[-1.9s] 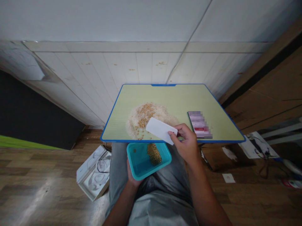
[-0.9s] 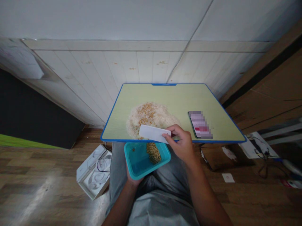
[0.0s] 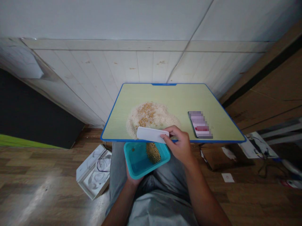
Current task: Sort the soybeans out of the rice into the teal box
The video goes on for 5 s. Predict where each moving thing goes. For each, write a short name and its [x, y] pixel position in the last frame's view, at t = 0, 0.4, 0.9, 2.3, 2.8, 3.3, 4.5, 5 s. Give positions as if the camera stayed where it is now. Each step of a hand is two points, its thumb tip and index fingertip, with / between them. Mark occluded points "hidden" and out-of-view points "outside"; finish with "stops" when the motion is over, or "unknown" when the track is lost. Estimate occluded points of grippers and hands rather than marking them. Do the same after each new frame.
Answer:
white plastic scraper card: [152, 135] [151, 137] [155, 131] [164, 130] [159, 134] [158, 135] [165, 132] [180, 128]
right hand: [162, 135]/[162, 136] [161, 136]/[162, 137] [165, 132]/[165, 134] [172, 132]/[173, 131] [168, 135]/[168, 136] [168, 136]/[167, 136] [173, 134]/[174, 134] [188, 130]/[191, 131]

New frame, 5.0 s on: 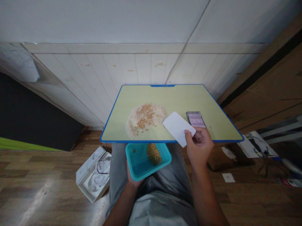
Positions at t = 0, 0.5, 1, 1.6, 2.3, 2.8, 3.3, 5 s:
white plastic scraper card: [179, 129] [179, 129] [177, 129] [176, 128] [171, 126] [168, 127] [158, 134] [151, 136]
right hand: [186, 131]/[189, 131] [186, 131]/[188, 131] [184, 131]/[185, 131] [183, 130]/[184, 131] [178, 128]/[179, 128] [176, 128]/[177, 129] [166, 135]/[166, 135] [158, 135]/[159, 134]

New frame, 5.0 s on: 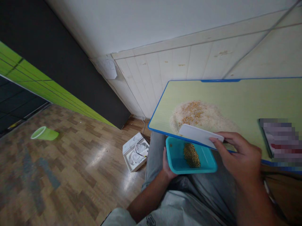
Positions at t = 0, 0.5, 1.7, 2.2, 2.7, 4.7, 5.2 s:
white plastic scraper card: [201, 136] [199, 137] [207, 139] [209, 138] [214, 139] [230, 134] [229, 133]
right hand: [211, 137]/[212, 136] [210, 138]/[210, 137] [222, 142]/[222, 141] [223, 141]/[220, 141] [228, 142]/[226, 143] [243, 137]/[249, 138] [245, 138]/[247, 138]

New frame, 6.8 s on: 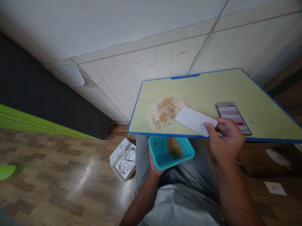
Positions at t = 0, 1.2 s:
white plastic scraper card: [195, 121] [181, 123]
right hand: [205, 123]/[208, 122] [191, 123]/[190, 123]

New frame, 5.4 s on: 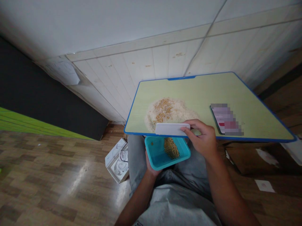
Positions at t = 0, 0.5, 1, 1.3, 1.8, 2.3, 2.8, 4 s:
white plastic scraper card: [172, 129] [183, 121] [185, 121] [186, 121] [187, 122] [187, 121] [186, 121] [188, 117]
right hand: [181, 127]/[181, 127] [193, 122]/[195, 121] [197, 122]/[197, 121] [197, 122]/[198, 121] [196, 122]/[199, 121] [196, 122]/[199, 120] [198, 122]/[198, 121] [199, 118]/[201, 116]

